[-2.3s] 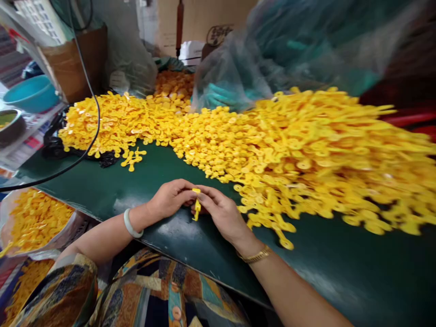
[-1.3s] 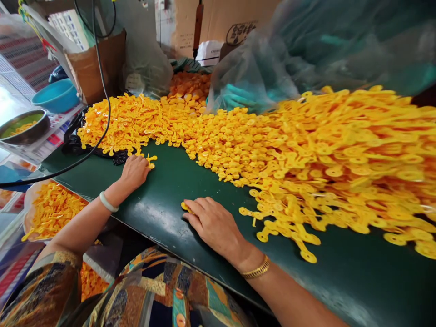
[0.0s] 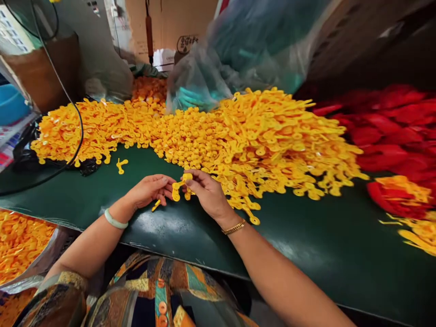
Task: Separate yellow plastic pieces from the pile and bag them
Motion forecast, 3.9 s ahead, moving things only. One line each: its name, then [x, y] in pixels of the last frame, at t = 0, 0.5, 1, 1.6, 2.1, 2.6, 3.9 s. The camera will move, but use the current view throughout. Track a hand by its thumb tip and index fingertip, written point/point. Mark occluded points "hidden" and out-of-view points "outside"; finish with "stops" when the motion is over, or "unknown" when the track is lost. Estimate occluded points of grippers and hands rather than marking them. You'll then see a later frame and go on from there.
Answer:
yellow three-armed plastic piece with cap: [187, 183] [183, 187] [184, 187] [183, 188] [180, 190] hidden hidden
yellow three-armed plastic piece: [157, 204] [166, 210] [166, 210] [166, 210] [166, 210] [160, 210] [167, 196]
left hand: [170, 178]/[176, 183] [175, 186]/[175, 188] stops
right hand: [186, 178]/[184, 171] [180, 185]/[178, 176] [184, 186]/[181, 178] [183, 187]/[179, 181] [179, 186]/[177, 181] [165, 215]/[170, 211] [182, 177]/[175, 175]

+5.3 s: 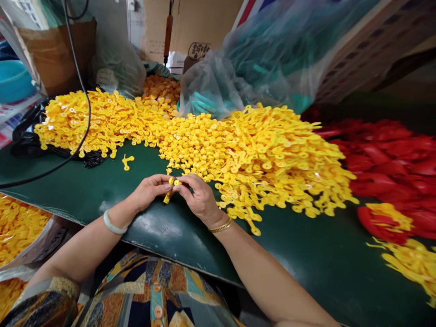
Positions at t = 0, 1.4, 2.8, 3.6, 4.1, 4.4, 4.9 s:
yellow three-armed plastic piece: [169, 191] [168, 194] [170, 197] [170, 197] [172, 191] [170, 198] [173, 212]
small yellow plastic cap: [177, 183] [174, 184] [175, 184] [175, 185] [175, 187] [173, 186] [180, 201]
left hand: [173, 186]/[176, 181] [170, 189]/[178, 183] [174, 188]/[178, 182] [173, 190]/[179, 184] [169, 191]/[175, 184] [174, 192]/[175, 183] [183, 205]/[183, 198]
right hand: [176, 186]/[175, 180] [173, 185]/[170, 185] [178, 189]/[173, 179] [178, 190]/[173, 180] [172, 186]/[170, 186] [200, 194]/[196, 193] [190, 203]/[193, 205]

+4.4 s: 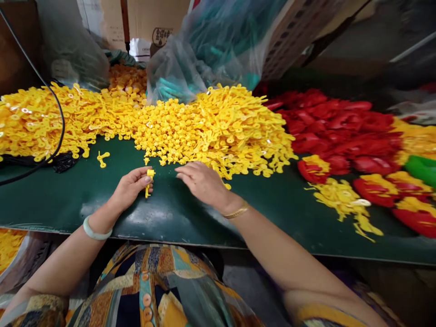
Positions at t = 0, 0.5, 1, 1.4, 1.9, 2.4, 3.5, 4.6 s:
yellow three-armed plastic piece: [149, 184] [154, 196] [151, 194] [151, 192] [151, 187] [154, 188] stops
small yellow plastic cap: [151, 173] [160, 186] [157, 184] [156, 180] [154, 176] [154, 175] [156, 177] [156, 179]
yellow branched plastic link: hidden [170, 186] [165, 182] [161, 180] [166, 181] [165, 184] [163, 187] [161, 190]
left hand: [152, 178]/[153, 170] [162, 189]/[162, 182] [161, 187]/[160, 182] [159, 182]/[159, 179] [155, 179]/[158, 174] [154, 178]/[157, 172] [157, 179]/[157, 175] [155, 183]/[159, 176]
right hand: [177, 175]/[173, 175] [170, 186]/[173, 187] [172, 180]/[172, 182] [163, 177]/[162, 176] [164, 177]/[160, 174] [164, 179]/[158, 170] [161, 181]/[154, 172] [161, 183]/[155, 175]

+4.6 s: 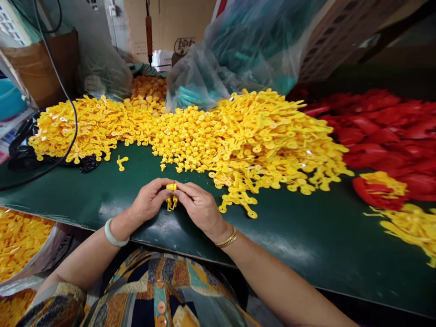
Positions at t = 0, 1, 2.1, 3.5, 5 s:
yellow three-armed plastic piece: [121, 163] [121, 163] [139, 171] [157, 174] [165, 192]
small yellow plastic cap: hidden [178, 168] [170, 178] [174, 178] [168, 182]
left hand: [169, 191]/[174, 184] [83, 233]/[89, 228] [142, 169]/[141, 168] [154, 178]/[155, 178] [166, 188]/[173, 184]
right hand: [176, 191]/[170, 183] [182, 171]/[180, 169] [171, 178]/[165, 175] [175, 176]/[172, 175] [170, 181]/[165, 180]

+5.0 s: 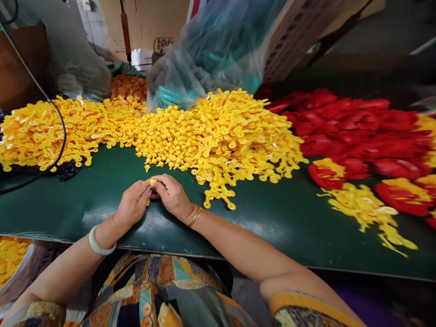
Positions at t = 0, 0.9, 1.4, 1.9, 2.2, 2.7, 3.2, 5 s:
yellow three-armed plastic piece: [149, 193] [151, 201] [146, 196] [146, 199] [149, 200] [149, 202] [150, 203] [58, 293]
small yellow plastic cap: [153, 183] [156, 187] [152, 184] [153, 186] [153, 185] [154, 187] [154, 187] [79, 282]
yellow branched plastic link: hidden [173, 192] [161, 192] [163, 204] [165, 198] [164, 197] [164, 198] [70, 290]
left hand: [151, 189]/[157, 184] [157, 191]/[159, 188] [154, 188]/[153, 182] [154, 189]/[155, 185] [153, 189]/[156, 181] [154, 190]/[157, 184] [154, 191]/[157, 186] [86, 258]/[94, 254]
right hand: [154, 182]/[150, 180] [177, 191]/[174, 188] [162, 194]/[160, 190] [160, 202]/[159, 196] [164, 193]/[162, 185] [162, 192]/[159, 184] [162, 192]/[159, 182] [155, 199]/[148, 191]

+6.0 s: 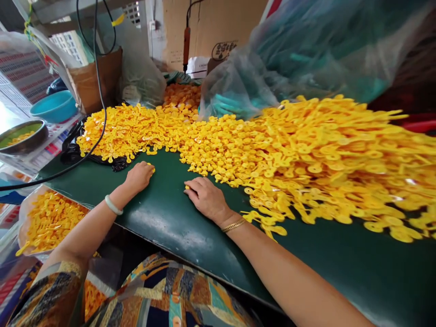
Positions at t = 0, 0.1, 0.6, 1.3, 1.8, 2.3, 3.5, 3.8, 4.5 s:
yellow three-armed plastic piece: [152, 168] [157, 180] [166, 188] [183, 197] [182, 199] [178, 205] [179, 211] stops
small yellow plastic cap: [187, 187] [188, 186] [188, 184] [189, 187] [186, 190] [183, 195] [184, 201] stops
left hand: [152, 170]/[154, 170] [157, 176]/[159, 173] [170, 191]/[167, 187] [184, 198]/[189, 186] [186, 202]/[190, 194] [184, 203]/[187, 194] [185, 207]/[188, 197] [185, 204]/[189, 198] [186, 205]/[188, 202]
right hand: [187, 189]/[185, 185] [188, 188]/[186, 183] [188, 186]/[185, 181] [191, 189]/[186, 184] [188, 191]/[182, 186] [192, 196]/[186, 193] [239, 220]/[229, 222] [212, 195]/[218, 201] [217, 212]/[211, 203]

